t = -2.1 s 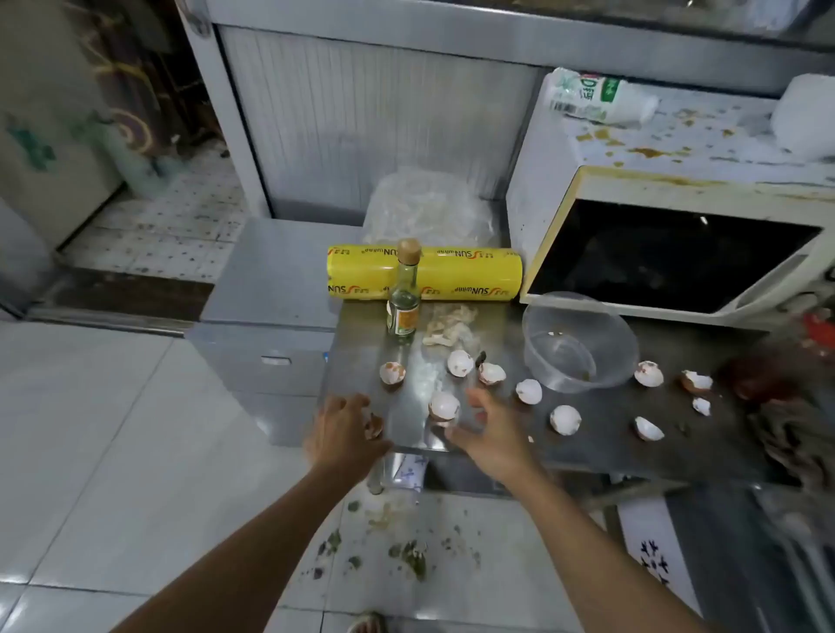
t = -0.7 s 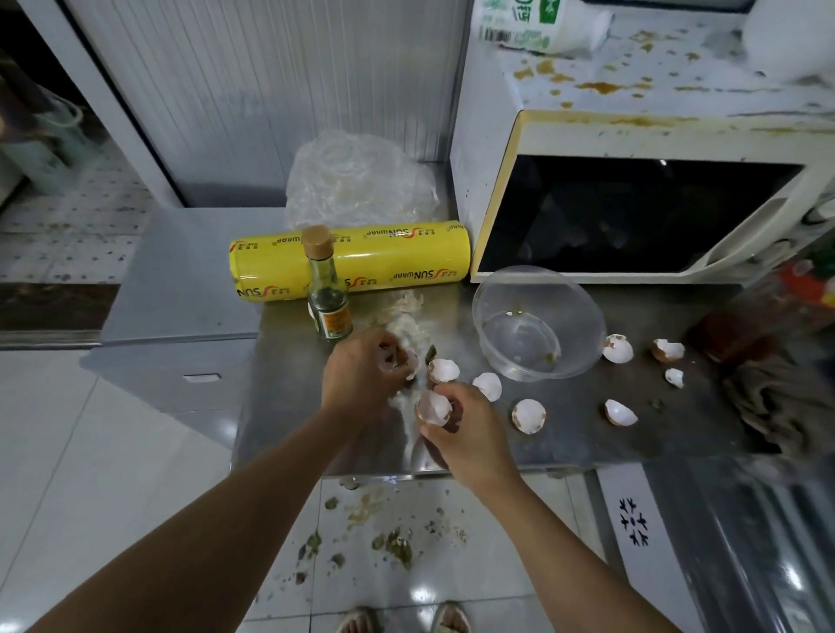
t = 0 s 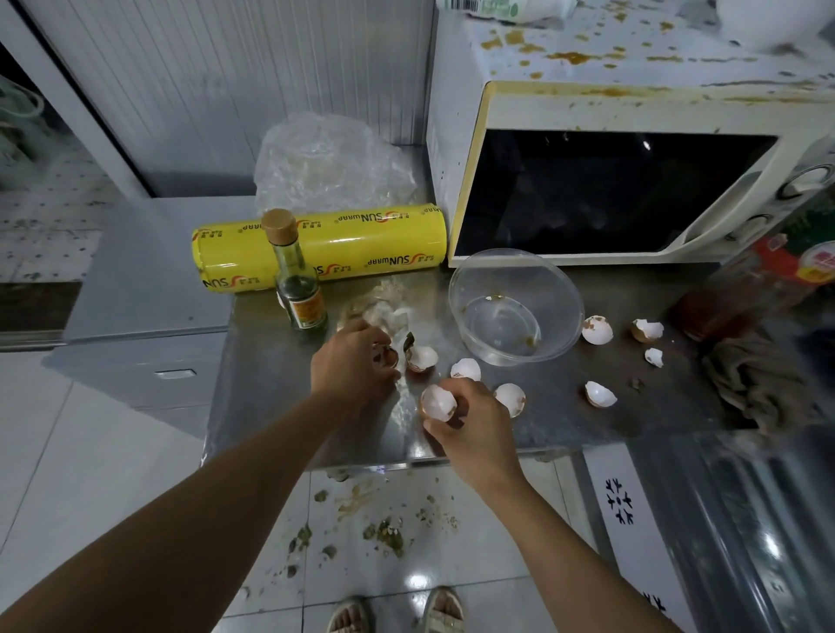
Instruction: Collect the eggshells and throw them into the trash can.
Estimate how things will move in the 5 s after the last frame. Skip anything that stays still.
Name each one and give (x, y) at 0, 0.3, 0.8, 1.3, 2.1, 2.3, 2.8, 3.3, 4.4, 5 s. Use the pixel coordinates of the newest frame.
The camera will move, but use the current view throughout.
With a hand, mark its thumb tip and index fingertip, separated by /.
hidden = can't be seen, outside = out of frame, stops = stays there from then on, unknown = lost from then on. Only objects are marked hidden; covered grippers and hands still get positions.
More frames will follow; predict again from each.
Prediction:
stack of stained brown eggshells: (384, 355) (370, 366) (355, 372) (350, 371) (345, 372) (347, 376) (358, 388) (357, 392) (354, 397) (350, 382)
eggshell half: (438, 403) (411, 407) (398, 404) stops
left hand: (399, 370)/(388, 339) (381, 381)/(373, 346) (365, 382)/(356, 350) (362, 378)/(352, 344) (362, 388)/(349, 351) (366, 394)/(352, 355) (373, 411)/(364, 369) (374, 413)/(362, 373) (372, 414)/(360, 373) (366, 397)/(357, 358)
right hand: (425, 416)/(430, 389) (397, 423)/(404, 391) (390, 417)/(409, 373) (409, 332)/(407, 326) (373, 362)/(359, 355) (438, 364)/(422, 361) (475, 434)/(472, 425) (478, 420)/(473, 425) (425, 382)/(415, 390) (517, 405)/(529, 388)

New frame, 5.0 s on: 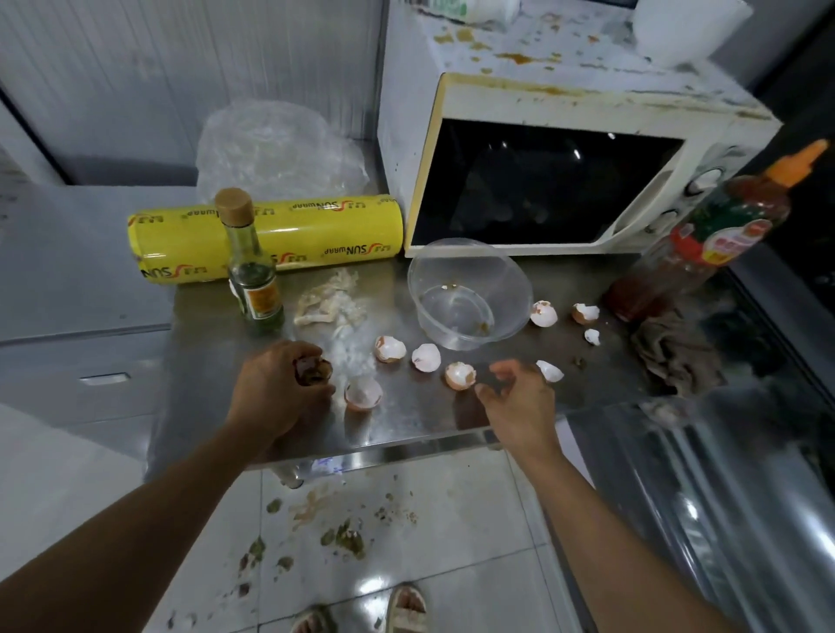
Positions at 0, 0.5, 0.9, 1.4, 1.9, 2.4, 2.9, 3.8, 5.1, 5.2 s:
stack of stained brown eggshells: (312, 371) (383, 354) (472, 366) (544, 373) (546, 364) (546, 365) (545, 366) (537, 370) (476, 402) (471, 404)
stack of white-lined eggshells: (584, 313) (584, 313) (584, 313) (584, 313) (584, 313) (584, 313) (587, 312) (584, 297) (550, 370) (550, 372)
left hand: (330, 385)/(318, 347) (400, 372)/(389, 334) (493, 385)/(480, 350) (564, 392)/(550, 356) (566, 381)/(550, 347) (567, 382)/(553, 346) (569, 380)/(552, 346) (558, 382)/(544, 353) (496, 416)/(484, 379) (494, 419)/(482, 378)
right hand: (478, 384)/(488, 368) (545, 379)/(551, 369) (592, 388)/(598, 374) (580, 363)/(577, 358) (607, 336)/(596, 335) (587, 338)/(592, 340) (583, 311)/(590, 304) (571, 299)/(578, 288) (533, 381)/(546, 353) (531, 385)/(545, 355)

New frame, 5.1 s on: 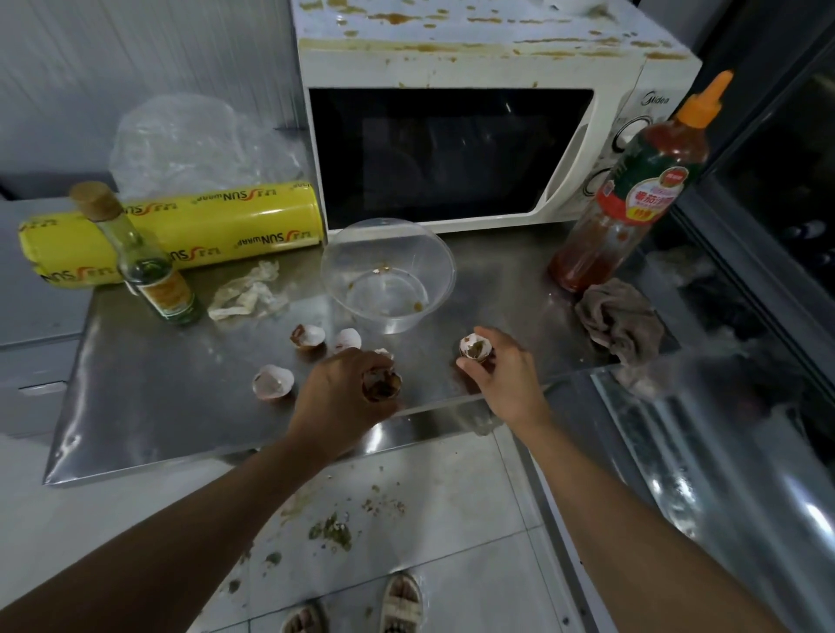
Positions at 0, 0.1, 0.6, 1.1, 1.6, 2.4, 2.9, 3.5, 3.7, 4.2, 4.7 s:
stack of stained brown eggshells: (381, 384) (375, 386) (362, 388) (294, 381) (257, 374) (302, 324) (283, 347) (269, 355) (267, 354) (242, 362) (222, 382)
stack of white-lined eggshells: (476, 347) (476, 349) (473, 351) (387, 348) (383, 359) (382, 359) (362, 348) (346, 338) (342, 341) (320, 348) (335, 385)
left hand: (401, 396)/(391, 360) (399, 400)/(388, 359) (383, 400)/(370, 362) (315, 398)/(305, 351) (283, 385)/(265, 351) (316, 336)/(301, 310) (299, 362)/(283, 329) (285, 368)/(270, 334) (282, 370)/(270, 337) (259, 380)/(246, 343) (244, 410)/(235, 362)
right hand: (458, 360)/(474, 330) (456, 364)/(474, 332) (455, 372)/(469, 336) (363, 371)/(381, 337) (362, 378)/(378, 342) (360, 378)/(375, 341) (344, 364)/(359, 327) (331, 352)/(343, 320) (328, 357)/(338, 325) (304, 365)/(314, 337) (306, 407)/(329, 367)

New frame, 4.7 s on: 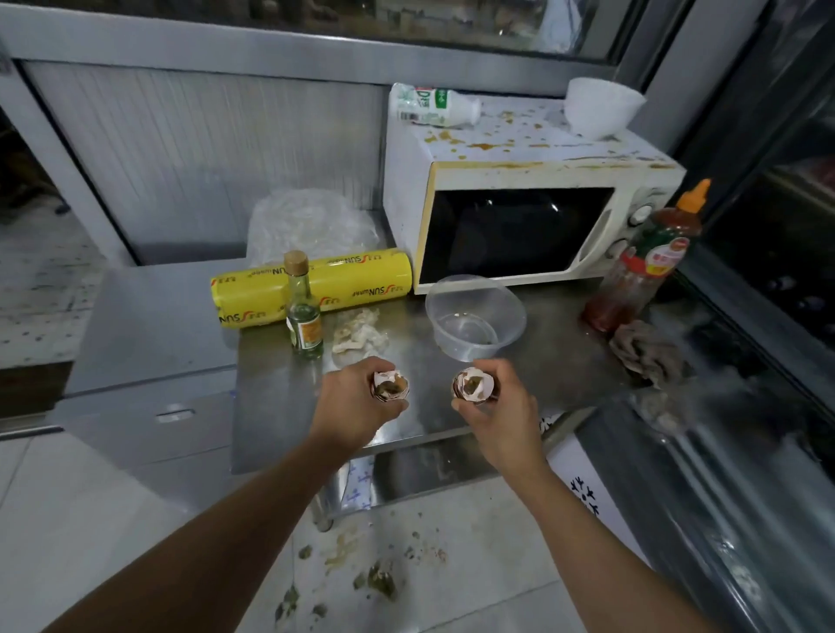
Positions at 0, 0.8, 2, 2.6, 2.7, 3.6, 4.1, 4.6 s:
stack of stained brown eggshells: (389, 385) outside hidden hidden hidden hidden hidden hidden
stack of white-lined eggshells: (474, 385) outside hidden hidden hidden hidden hidden hidden
left hand: (407, 405)/(396, 371) outside unknown
right hand: (451, 402)/(469, 372) outside unknown

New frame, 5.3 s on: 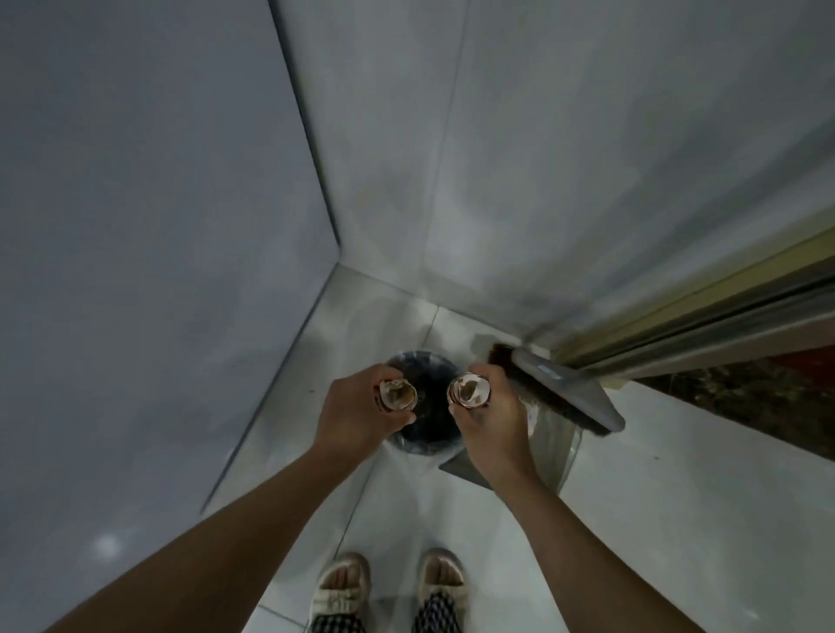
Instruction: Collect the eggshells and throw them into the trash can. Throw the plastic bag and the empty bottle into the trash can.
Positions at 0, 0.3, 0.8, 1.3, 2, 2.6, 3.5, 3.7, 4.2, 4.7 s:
stack of stained brown eggshells: (397, 394) (404, 396) (412, 401) (415, 415) (415, 415) (415, 415) hidden hidden hidden hidden
stack of white-lined eggshells: (470, 390) (448, 403) (437, 402) (424, 402) (424, 402) (424, 402) hidden hidden hidden hidden
left hand: (418, 421)/(408, 382) (415, 406)/(409, 383) (414, 407)/(411, 388) (403, 411)/(397, 373) (365, 378)/(358, 245) unknown
right hand: (454, 406)/(463, 375) (436, 414)/(442, 388) (431, 410)/(438, 385) (434, 415)/(451, 378) (427, 434)/(482, 311) unknown

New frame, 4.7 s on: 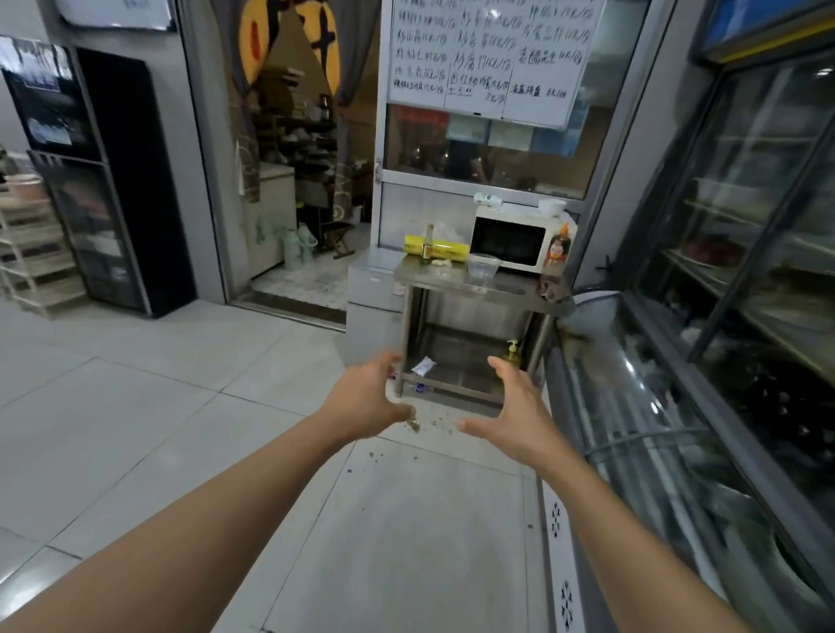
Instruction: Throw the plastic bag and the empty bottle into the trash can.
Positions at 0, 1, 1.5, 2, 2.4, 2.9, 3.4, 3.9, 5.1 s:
crumpled stained tissue: (441, 262) (441, 262) (441, 262) (441, 262) (441, 262) (441, 262) (438, 262) (450, 230) hidden
left hand: (419, 407)/(403, 351) (428, 265)/(425, 243) (444, 247)/(436, 231) (435, 239)/(429, 227) (431, 238)/(427, 229) (429, 246)/(423, 237) (425, 246)/(418, 239) (425, 229)/(420, 220) (421, 229)/(420, 223)
right hand: (454, 421)/(488, 352) (446, 267)/(468, 244) (459, 242)/(470, 227) (450, 236)/(458, 226) (445, 238)/(451, 230) (437, 256)/(442, 250) (439, 263)/(440, 262) (448, 232)/(448, 230) (429, 236)/(435, 236)

